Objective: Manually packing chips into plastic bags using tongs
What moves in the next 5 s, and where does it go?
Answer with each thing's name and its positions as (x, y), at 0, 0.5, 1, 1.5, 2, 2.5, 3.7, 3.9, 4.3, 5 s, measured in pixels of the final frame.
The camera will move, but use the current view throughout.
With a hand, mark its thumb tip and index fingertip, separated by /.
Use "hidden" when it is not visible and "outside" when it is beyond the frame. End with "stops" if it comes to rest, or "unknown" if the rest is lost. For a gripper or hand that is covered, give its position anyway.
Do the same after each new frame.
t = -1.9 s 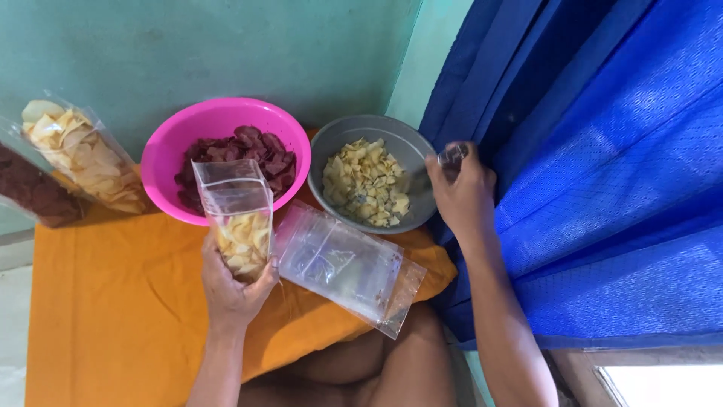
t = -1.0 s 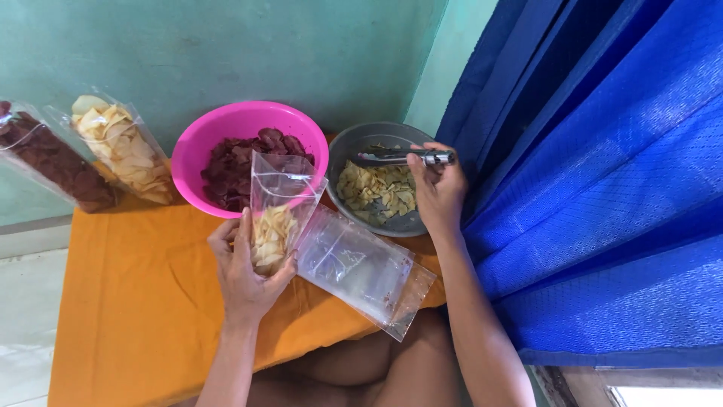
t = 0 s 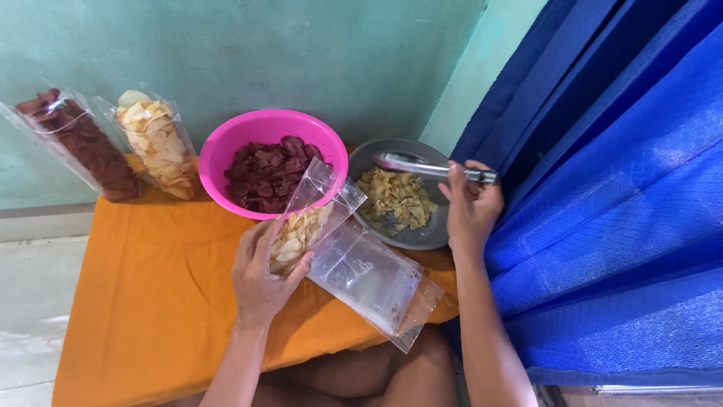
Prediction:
metal tongs: (435, 168) (426, 177) (439, 169) (447, 188) (421, 180) (453, 166) (409, 209) (393, 230) stops
half-filled clear bag of yellow chips: (310, 219) (312, 220) (312, 219) (312, 219) (312, 219) (313, 217) (257, 239) (220, 244) (218, 235) (216, 238)
left hand: (311, 251)/(283, 218) (312, 251)/(284, 218) (310, 252)/(283, 220) (312, 251)/(284, 220) (311, 252)/(283, 220) (312, 251)/(285, 218) (279, 284)/(254, 258) (263, 278)/(223, 254) (237, 272)/(208, 230) (252, 280)/(194, 235)
right hand: (457, 165)/(470, 163) (441, 170)/(450, 169) (466, 165)/(476, 164) (456, 181)/(470, 179) (465, 169)/(464, 178) (457, 162)/(474, 158) (412, 223)/(428, 207) (405, 213)/(411, 203) (251, 304)/(254, 247) (207, 296)/(216, 262)

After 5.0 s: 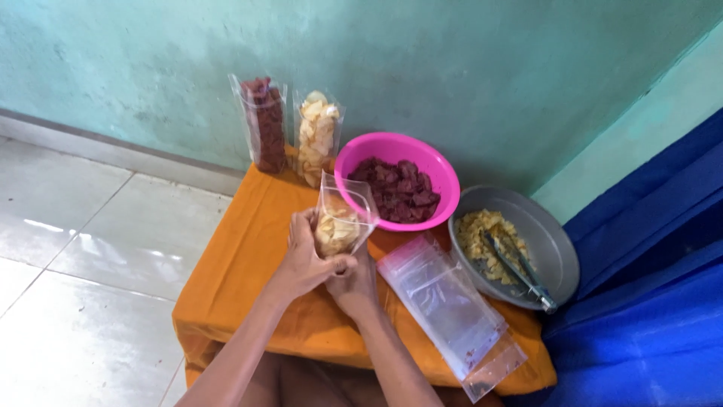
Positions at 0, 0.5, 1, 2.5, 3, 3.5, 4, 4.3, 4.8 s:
half-filled clear bag of yellow chips: (341, 222) (345, 212) (340, 211) (342, 221) (385, 211) (382, 210) (368, 229) (374, 228) (382, 223)
full clear bag of yellow chips: (317, 137) (317, 137) (317, 137) (317, 137) (318, 141) (314, 184) (316, 201) (311, 198) (312, 206)
left hand: (360, 267)/(323, 214) (352, 226)/(338, 192) (351, 235)/(336, 188) (347, 255)/(335, 233) (306, 134)/(302, 103) (309, 152)/(296, 160) (355, 233)/(316, 188) (340, 243)/(302, 206) (341, 249)/(306, 206)
right hand: (319, 267)/(334, 241) (352, 260)/(361, 223) (352, 258)/(360, 219) (363, 241)/(359, 234) (402, 228)/(400, 221) (396, 236)/(394, 231) (344, 258)/(390, 222) (346, 252)/(399, 222) (346, 244)/(400, 214)

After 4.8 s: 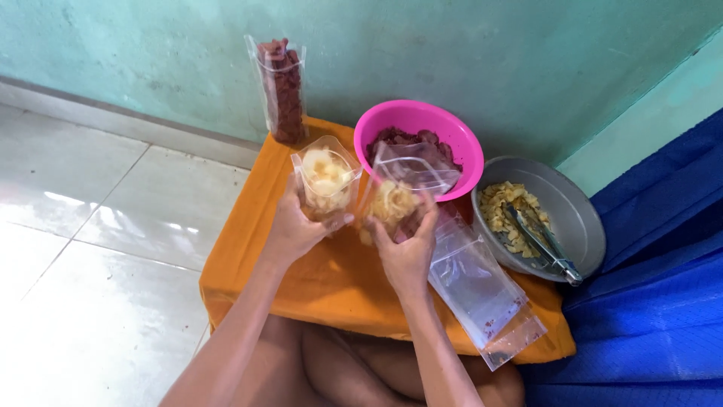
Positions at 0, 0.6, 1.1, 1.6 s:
left hand: (359, 223)/(323, 180) (357, 209)/(315, 152) (358, 216)/(326, 168) (356, 197)/(324, 152)
right hand: (364, 219)/(420, 189) (364, 220)/(413, 196) (367, 217)/(415, 196) (364, 222)/(411, 201)

